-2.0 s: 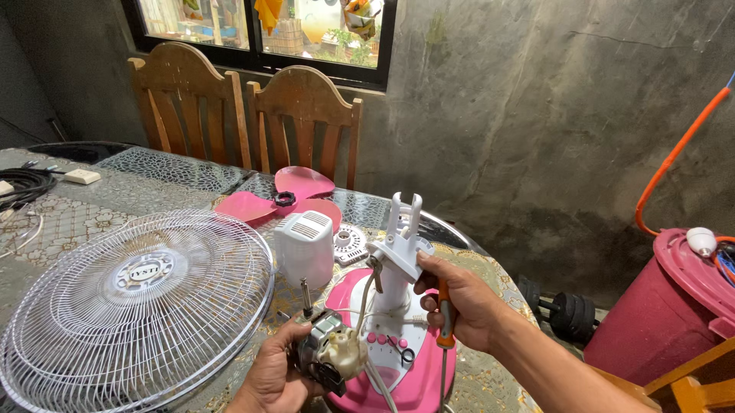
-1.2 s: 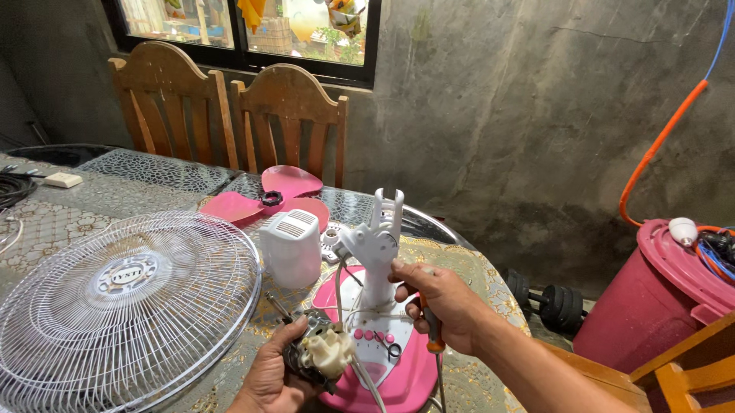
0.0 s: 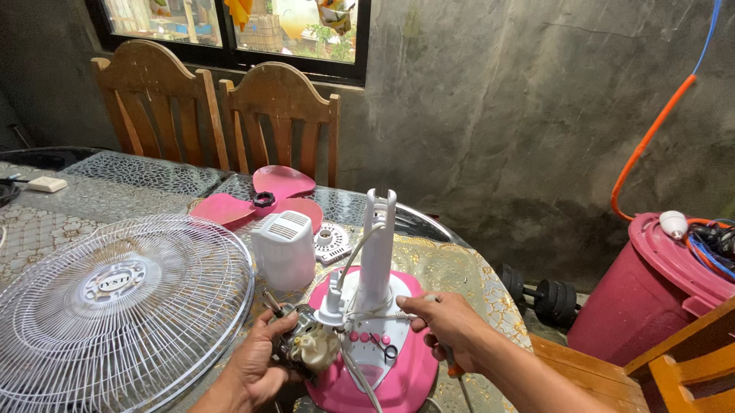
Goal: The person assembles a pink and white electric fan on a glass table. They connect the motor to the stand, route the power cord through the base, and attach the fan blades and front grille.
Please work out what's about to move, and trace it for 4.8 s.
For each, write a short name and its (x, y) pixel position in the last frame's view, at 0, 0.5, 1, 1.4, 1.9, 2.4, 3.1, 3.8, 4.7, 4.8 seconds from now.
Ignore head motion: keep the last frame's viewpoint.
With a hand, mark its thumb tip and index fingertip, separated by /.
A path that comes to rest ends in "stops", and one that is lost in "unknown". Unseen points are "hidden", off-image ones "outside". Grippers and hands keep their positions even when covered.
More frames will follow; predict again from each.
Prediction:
metal fan motor with beige gearbox: (308, 345) (309, 346) (308, 347) (309, 348) (309, 348) (300, 344) (284, 337) (321, 366) (309, 338) (309, 338)
orange and black screwdriver: (451, 363) (454, 377) (449, 373) (423, 310) (418, 312) (473, 392) (446, 387) (426, 412) hidden hidden
white plastic neck bracket: (332, 302) (332, 302) (332, 302) (332, 302) (328, 286) hidden hidden (329, 314) (316, 301) (316, 301)
left hand: (295, 314)/(290, 306) (291, 330)/(284, 316) (286, 324)/(277, 326) (318, 295)/(287, 282) (340, 286)/(329, 260) (350, 340)/(341, 316) (336, 339)/(335, 330) (311, 345)/(305, 338) (272, 323)/(289, 314) (271, 325)/(285, 317)
right hand: (401, 299)/(414, 318) (400, 318)/(410, 333) (390, 317)/(398, 332) (406, 327)/(414, 321) (401, 328)/(411, 310) (382, 397)/(379, 361) (374, 396)/(355, 370) outside outside outside

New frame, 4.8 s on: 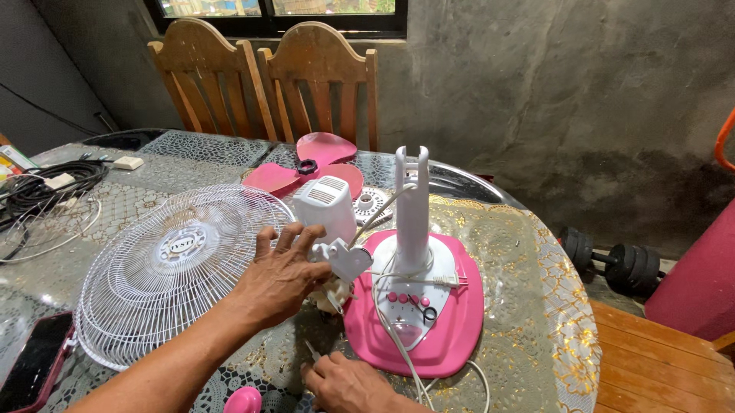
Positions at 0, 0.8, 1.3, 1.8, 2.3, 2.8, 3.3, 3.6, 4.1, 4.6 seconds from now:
orange and black screwdriver: hidden hidden (310, 382) hidden hidden hidden hidden hidden (308, 378) (308, 367)
white power cord with plug: (396, 341) (396, 341) (396, 341) (392, 328) (406, 333) (403, 320) (357, 333) stops
small black cable tie: (430, 313) (430, 313) (430, 313) (430, 313) (430, 313) (432, 308) (411, 293) (402, 300) (380, 305) (333, 320)
left hand: (310, 282)/(323, 275) (331, 320)/(345, 290) (333, 325)/(346, 289) (390, 295)/(378, 287) (392, 314)/(386, 317) (387, 280)/(390, 286) (364, 318)/(352, 311) (323, 367)/(301, 357) (324, 383)/(289, 369) (316, 357)/(292, 339)
right hand: (318, 402)/(308, 372) (317, 412)/(309, 374) (322, 396)/(316, 371) (426, 286)/(429, 271) (443, 291)/(447, 285) (432, 316)/(431, 300) (411, 301)/(415, 282) (404, 307)/(405, 291) (381, 315)/(385, 298) (334, 335)/(336, 316)

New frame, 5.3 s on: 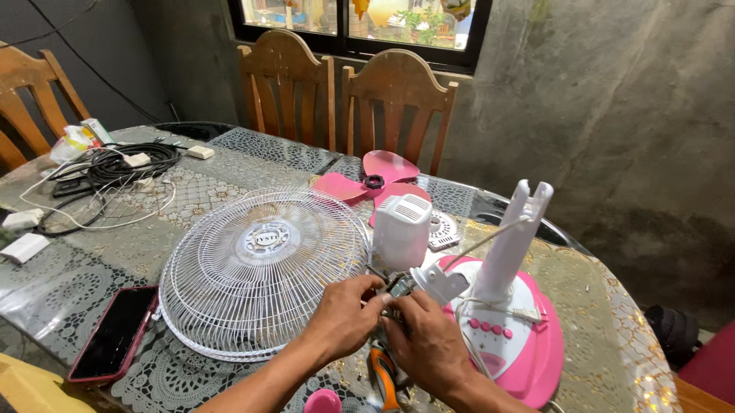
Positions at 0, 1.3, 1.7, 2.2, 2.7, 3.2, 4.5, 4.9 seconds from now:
white power cord with plug: (471, 350) (471, 350) (455, 335) (573, 357) (642, 361) (666, 388) (617, 314) (629, 314)
small black cable tie: (385, 305) hidden (362, 351) stops
left hand: (383, 297)/(382, 287) (359, 329)/(363, 321) (423, 290)/(413, 287) (484, 319)/(469, 338) (507, 314)/(508, 343) (561, 360)/(563, 363) (501, 266)/(489, 257) (502, 263)/(488, 245)
right hand: (387, 323)/(391, 304) (398, 355)/(408, 356) (433, 348)/(443, 350) (497, 355)/(503, 354) (513, 321)/(514, 326) (511, 283)/(511, 297) (550, 209)/(525, 228) (541, 181)/(492, 226)

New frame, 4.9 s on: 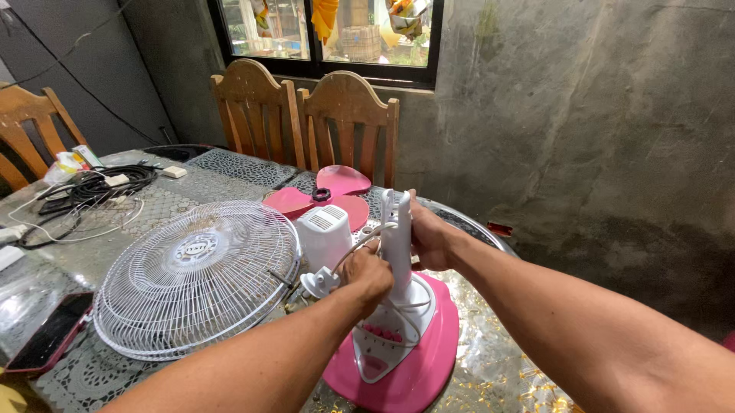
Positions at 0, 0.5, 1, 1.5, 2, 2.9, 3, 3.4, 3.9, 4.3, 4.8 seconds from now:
white power cord with plug: (396, 304) (407, 285) (422, 261) (420, 288) (371, 293) (326, 257) (322, 256) (337, 279) (361, 333) (388, 352) (378, 330)
left hand: (378, 265)/(375, 249) (383, 260)/(368, 253) (380, 264)/(376, 269) (424, 270)/(423, 283) (333, 293)/(333, 331) (272, 267)/(276, 296) (272, 265)/(279, 291) (300, 304)/(309, 327) (319, 370)/(322, 372) (346, 364)/(346, 376) (331, 303)/(330, 298)
right hand: (412, 187)/(377, 230) (473, 193)/(423, 205) (543, 213)/(501, 218) (455, 251)/(453, 242) (440, 265)/(435, 268) (406, 279)/(412, 305) (399, 281)/(403, 305) (370, 332)/(362, 349) (417, 347)/(420, 363) (440, 373)/(444, 384) (454, 376)/(462, 386)

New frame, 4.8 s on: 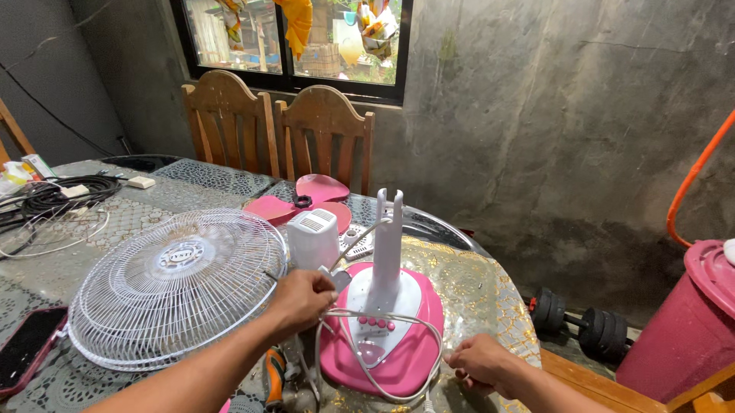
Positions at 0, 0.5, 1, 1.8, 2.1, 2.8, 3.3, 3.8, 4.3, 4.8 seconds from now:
metal fan motor with beige gearbox: (306, 302) (306, 302) (306, 302) (306, 302) (306, 302) (306, 302) (306, 302) (306, 302) (313, 296) (308, 284)
white plastic neck bracket: (335, 280) (332, 277) (333, 277) (341, 260) (350, 259) (345, 258) (346, 257) (347, 255) (347, 256) (339, 237)
white power cord with plug: (379, 317) (385, 304) (367, 299) (359, 300) (366, 295) stops
left hand: (333, 296)/(330, 293) (334, 291)/(317, 266) (325, 288)/(320, 275) (333, 260)/(333, 258) (340, 256)/(338, 263) (316, 247)/(323, 260) (321, 250)/(329, 261) (304, 272)/(293, 298) (312, 281)/(317, 305) (300, 264)/(314, 290)
right hand: (445, 358)/(452, 366) (423, 311)/(426, 326) (396, 314)/(403, 330) (376, 302)/(377, 313) (363, 275)/(370, 270) (360, 266)/(356, 266) (360, 259)/(359, 264) (359, 261)/(358, 261) (357, 262)/(357, 264) (353, 248)/(355, 252)

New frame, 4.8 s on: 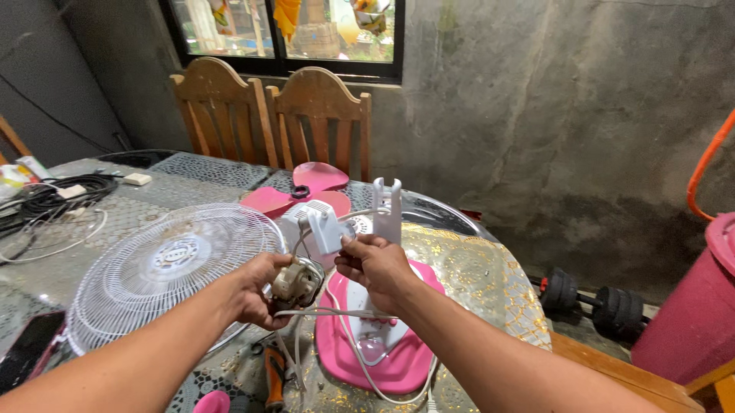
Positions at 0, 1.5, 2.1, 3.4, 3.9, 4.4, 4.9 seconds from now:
metal fan motor with beige gearbox: (295, 283) (270, 317) (280, 325) (284, 301) (285, 292) (287, 288) (288, 281)
white plastic neck bracket: (326, 231) (322, 267) (322, 267) (316, 273) (318, 269) stops
pink and white fan stand: (378, 305) (375, 300) (375, 298) (381, 292) (384, 284) stops
white power cord with plug: (342, 313) (342, 313) (342, 313) (342, 313) (342, 313) (361, 293) (338, 324)
left hand: (292, 257)/(308, 284) (284, 287)/(277, 314) (298, 294)/(289, 319) (284, 287)/(266, 274) (285, 283)/(276, 274) (289, 278)/(284, 275) (289, 271)/(278, 270)
right hand: (346, 239)/(349, 243) (377, 251)/(372, 254) (358, 189)/(353, 210) (375, 272)/(396, 239) (380, 256)/(393, 234) (393, 308)/(398, 308) (356, 347)/(360, 348)

